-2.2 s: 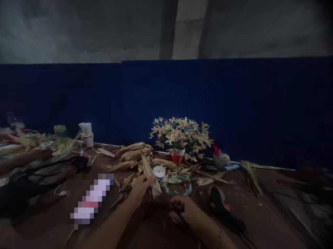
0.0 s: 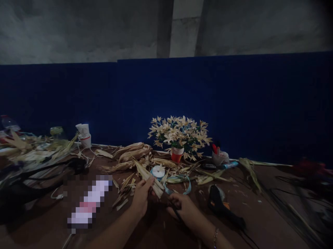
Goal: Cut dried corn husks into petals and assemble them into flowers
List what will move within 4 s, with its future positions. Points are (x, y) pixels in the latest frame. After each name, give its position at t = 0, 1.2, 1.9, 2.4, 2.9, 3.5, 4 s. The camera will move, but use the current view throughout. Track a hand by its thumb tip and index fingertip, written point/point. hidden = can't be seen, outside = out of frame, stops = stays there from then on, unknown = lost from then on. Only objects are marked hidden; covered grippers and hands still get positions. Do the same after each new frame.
black-handled scissors: (170, 202) (175, 204) (175, 205) (175, 205) (173, 204) (178, 189) (174, 198)
right hand: (169, 210)/(170, 209) (176, 215)/(176, 211) (176, 217)/(175, 214) (175, 216)/(174, 212) (172, 215)/(173, 209) (169, 195)/(174, 187) (169, 201)/(170, 196)

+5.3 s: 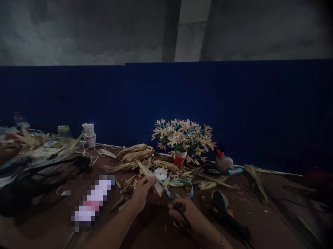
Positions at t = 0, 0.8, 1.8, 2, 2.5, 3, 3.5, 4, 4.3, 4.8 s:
black-handled scissors: (174, 206) (174, 208) (175, 212) stops
left hand: (155, 177)/(157, 181) (156, 178)/(156, 183) (159, 181)/(158, 185) stops
right hand: (168, 211)/(172, 212) (169, 214)/(171, 214) (173, 219)/(175, 218) (175, 219)/(176, 217) (175, 222)/(174, 218) (176, 222)/(175, 219) (176, 222)/(175, 220) (177, 223)/(175, 220) (178, 223)/(176, 222) (178, 221)/(178, 222)

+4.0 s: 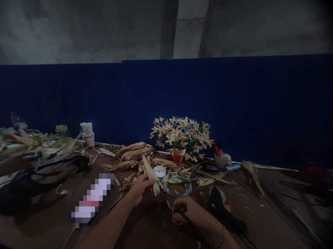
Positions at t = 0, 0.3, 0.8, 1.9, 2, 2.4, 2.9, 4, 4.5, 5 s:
left hand: (156, 180)/(157, 179) (156, 180)/(157, 179) (156, 179)/(156, 178) (155, 178)/(156, 178) (156, 179)/(156, 178) (155, 178)/(155, 178) (156, 178)/(156, 178) (156, 179)/(156, 181) (160, 183)/(160, 185) (158, 180)/(157, 183)
right hand: (175, 218)/(174, 216) (176, 219)/(175, 218) (177, 217)/(176, 217) (172, 213)/(175, 212) (173, 214)/(174, 213) (171, 212)/(173, 212) (172, 210)/(173, 210) (175, 213)/(175, 212) stops

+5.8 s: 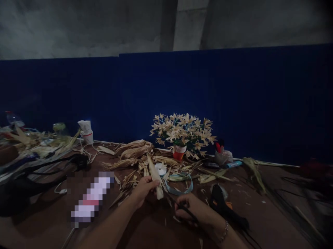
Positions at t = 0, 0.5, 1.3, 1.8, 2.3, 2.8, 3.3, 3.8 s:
dried corn husk strip: (155, 176) (155, 175) (158, 180) (158, 177) (161, 176) (156, 175) (154, 174) (147, 170)
black-handled scissors: (178, 205) (179, 204) (179, 190) (179, 188) (186, 186) (181, 187) (180, 186) (172, 193)
left hand: (160, 181)/(160, 182) (160, 180)/(159, 182) (171, 192)/(171, 186) (169, 190)/(170, 187) (167, 184)/(166, 187) (169, 185)/(167, 183) (162, 180)/(160, 180) (157, 175)/(155, 175)
right hand: (177, 213)/(177, 212) (177, 212)/(177, 212) (171, 192)/(175, 184) (169, 191)/(173, 184) (175, 187)/(179, 181) (172, 189)/(177, 182) (172, 190)/(175, 186) (169, 201)/(169, 202)

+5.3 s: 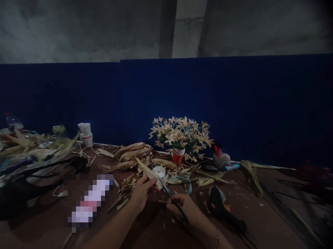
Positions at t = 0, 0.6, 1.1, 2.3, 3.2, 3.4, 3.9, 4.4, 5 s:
black-handled scissors: (171, 199) (172, 200) (172, 202) (174, 203) stops
right hand: (166, 205)/(170, 208) (166, 207)/(169, 208) (167, 207)/(169, 209) (168, 210)/(171, 210) (170, 213)/(171, 212) (170, 214)/(171, 212) (169, 213)/(171, 212) (169, 214)/(171, 213) (172, 213)/(174, 214)

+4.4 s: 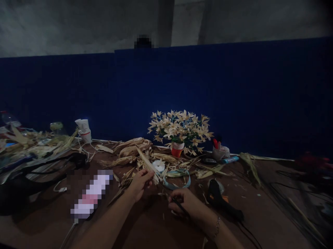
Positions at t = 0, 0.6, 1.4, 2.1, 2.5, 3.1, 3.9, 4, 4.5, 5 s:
dried corn husk strip: (148, 166) (149, 165) (148, 166) (147, 165) (148, 166) (147, 168) (143, 165) (145, 165) (152, 168) (154, 171)
right hand: (168, 206)/(171, 205) (171, 205)/(173, 206) (171, 204)/(174, 205) (173, 203)/(173, 205) (171, 201)/(172, 203) (169, 199)/(170, 201) (169, 200)/(170, 201) (170, 202)/(171, 201) (171, 203)/(172, 204) (172, 206)/(173, 206)

